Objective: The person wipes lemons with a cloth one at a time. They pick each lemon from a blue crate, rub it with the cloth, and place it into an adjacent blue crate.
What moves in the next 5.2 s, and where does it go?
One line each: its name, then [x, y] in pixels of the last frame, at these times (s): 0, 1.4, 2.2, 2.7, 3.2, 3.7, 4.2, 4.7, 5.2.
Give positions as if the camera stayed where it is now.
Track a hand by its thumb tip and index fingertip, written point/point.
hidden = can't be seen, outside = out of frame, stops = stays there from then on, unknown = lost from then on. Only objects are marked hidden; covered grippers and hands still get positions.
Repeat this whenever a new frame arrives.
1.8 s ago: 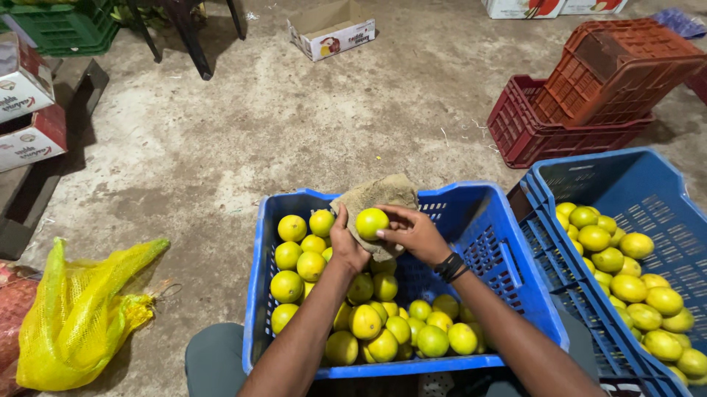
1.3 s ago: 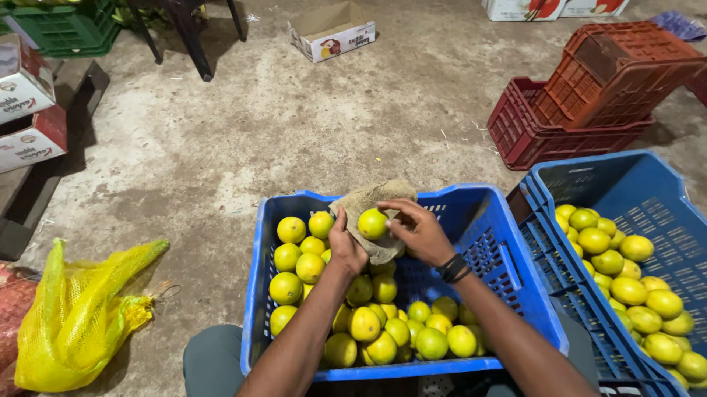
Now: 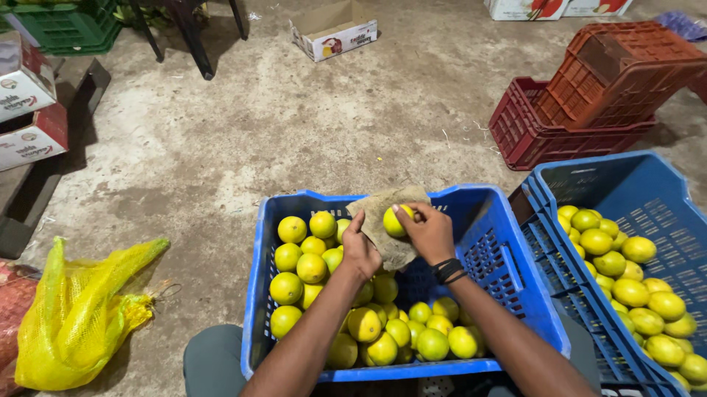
beige cloth: [383, 221] [380, 219] [384, 222] [387, 221] [390, 222] [394, 224] stops
yellow-green lemon: [398, 219] [391, 223] [401, 217] [400, 219] [396, 230] [398, 233] [405, 235] [394, 243] [571, 182]
left hand: [363, 210]/[388, 203] [360, 210]/[384, 202] [369, 211]/[395, 204] [370, 211]/[397, 205] [372, 214]/[399, 208] [374, 214]/[402, 212] [377, 215]/[406, 215] [373, 218]/[402, 220] [364, 211]/[389, 203]
right hand: [398, 212]/[406, 209] [392, 241]/[391, 200] [397, 234]/[403, 200] [393, 238]/[396, 203] [398, 243]/[392, 208] [399, 243]/[396, 214] [405, 257]/[393, 219] [399, 261]/[390, 229] [555, 194]/[588, 169]

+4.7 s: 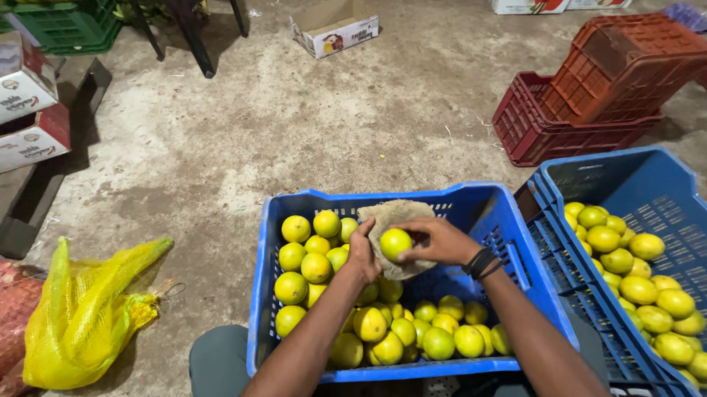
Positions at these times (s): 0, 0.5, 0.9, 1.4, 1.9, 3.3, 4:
beige cloth: [395, 226] [398, 226] [387, 209] [385, 210] [388, 211] [395, 211] [386, 216]
yellow-green lemon: [395, 244] [574, 180] [636, 301] stops
yellow lemon: hidden hidden hidden hidden [456, 193] [390, 240] [407, 209]
left hand: [374, 218]/[403, 220] [364, 211]/[390, 203] [345, 201]/[371, 189] [348, 203]/[372, 192] [360, 201]/[380, 194] [368, 209]/[401, 214] [361, 208]/[386, 200]
right hand: [401, 261]/[391, 229] [556, 192]/[590, 167] [419, 247]/[417, 235] [384, 286]/[388, 278] [451, 204]/[461, 180] [392, 242]/[386, 216] [399, 224]/[408, 194]

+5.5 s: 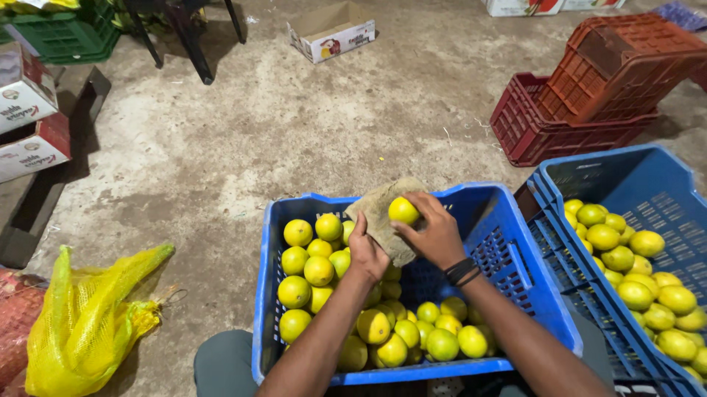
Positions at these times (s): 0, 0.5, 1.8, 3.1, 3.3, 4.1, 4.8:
beige cloth: [383, 217] [381, 214] [386, 227] [391, 227] [392, 234] [388, 230] [385, 240]
yellow lemon: [403, 211] [397, 214] [404, 232] [398, 231] [406, 217] [401, 237] [398, 220]
left hand: [361, 211]/[387, 201] [356, 208]/[381, 198] [366, 214]/[389, 209] [368, 215]/[396, 213] [370, 214]/[397, 211] [366, 218]/[393, 217] [364, 220]/[389, 216]
right hand: [395, 227]/[405, 196] [387, 236]/[394, 195] [400, 246]/[394, 215] [404, 249]/[398, 212] [403, 238]/[405, 202] [394, 255]/[389, 221] [394, 242]/[398, 210]

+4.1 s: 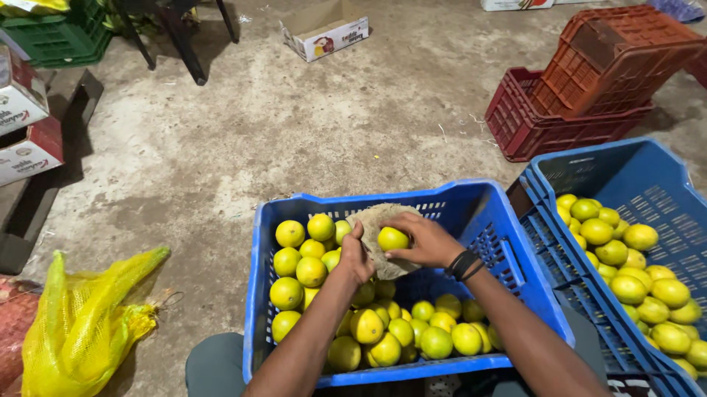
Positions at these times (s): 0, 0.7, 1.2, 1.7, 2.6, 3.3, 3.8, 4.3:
yellow lemon: [392, 238] [390, 221] [379, 237] [390, 226] [394, 219] [388, 240] [387, 230] [392, 228]
right hand: [386, 256]/[380, 222] [386, 243]/[389, 211] [381, 252]/[374, 217] [392, 235]/[394, 209] [387, 237]/[392, 204] [391, 252]/[384, 221] [392, 250]/[381, 217] [386, 246]/[393, 213]

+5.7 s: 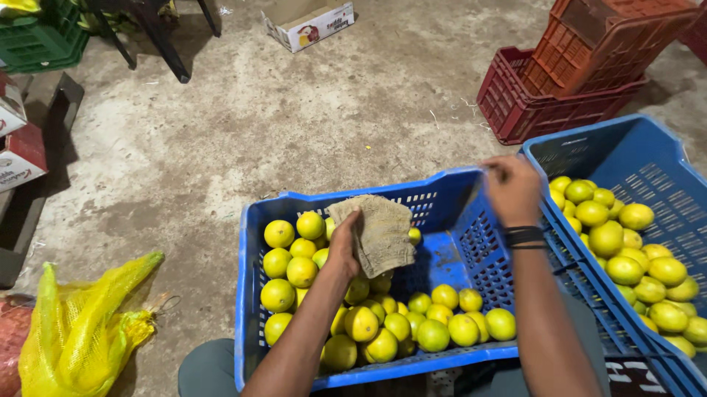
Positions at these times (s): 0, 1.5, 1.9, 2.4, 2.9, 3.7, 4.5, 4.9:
beige cloth: [377, 232] [374, 215] [367, 216] [366, 218] [370, 220] [364, 220] [365, 215] [358, 214]
yellow lemon: [413, 236] [404, 251] [427, 172] [358, 227] [364, 237] [360, 225] [358, 237] [363, 221]
left hand: [358, 208]/[376, 209] [352, 201]/[371, 199] [339, 204]/[361, 199] [343, 209]/[373, 211] [348, 211]/[377, 215] [339, 209]/[364, 206] [336, 207]/[362, 202] [332, 206]/[358, 198]
right hand: [491, 173]/[486, 165] [405, 264]/[395, 240] [420, 187]/[436, 156] [361, 245]/[356, 209] [358, 249]/[357, 219] [365, 227]/[364, 206] [366, 246]/[359, 219] [363, 240]/[363, 202]

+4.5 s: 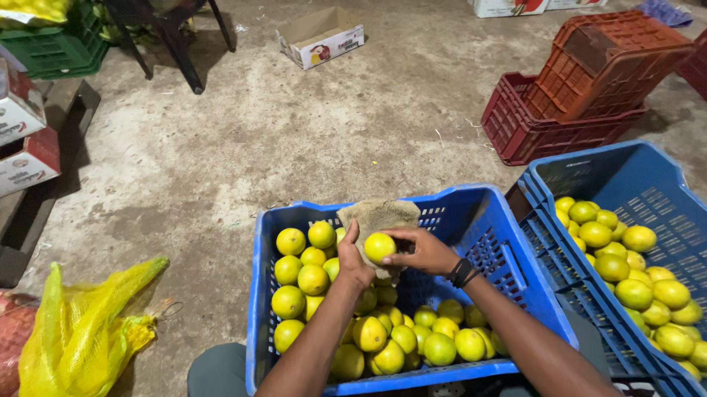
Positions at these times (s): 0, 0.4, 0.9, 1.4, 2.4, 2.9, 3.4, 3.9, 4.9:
yellow lemon: [379, 247] [385, 231] [384, 221] [388, 232] [384, 231] [379, 234] [380, 238] [379, 242] [384, 233]
right hand: [385, 257]/[378, 230] [382, 251]/[383, 214] [386, 242]/[390, 210] [388, 246]/[384, 219] [387, 245]/[387, 214] [383, 250]/[382, 218] stops

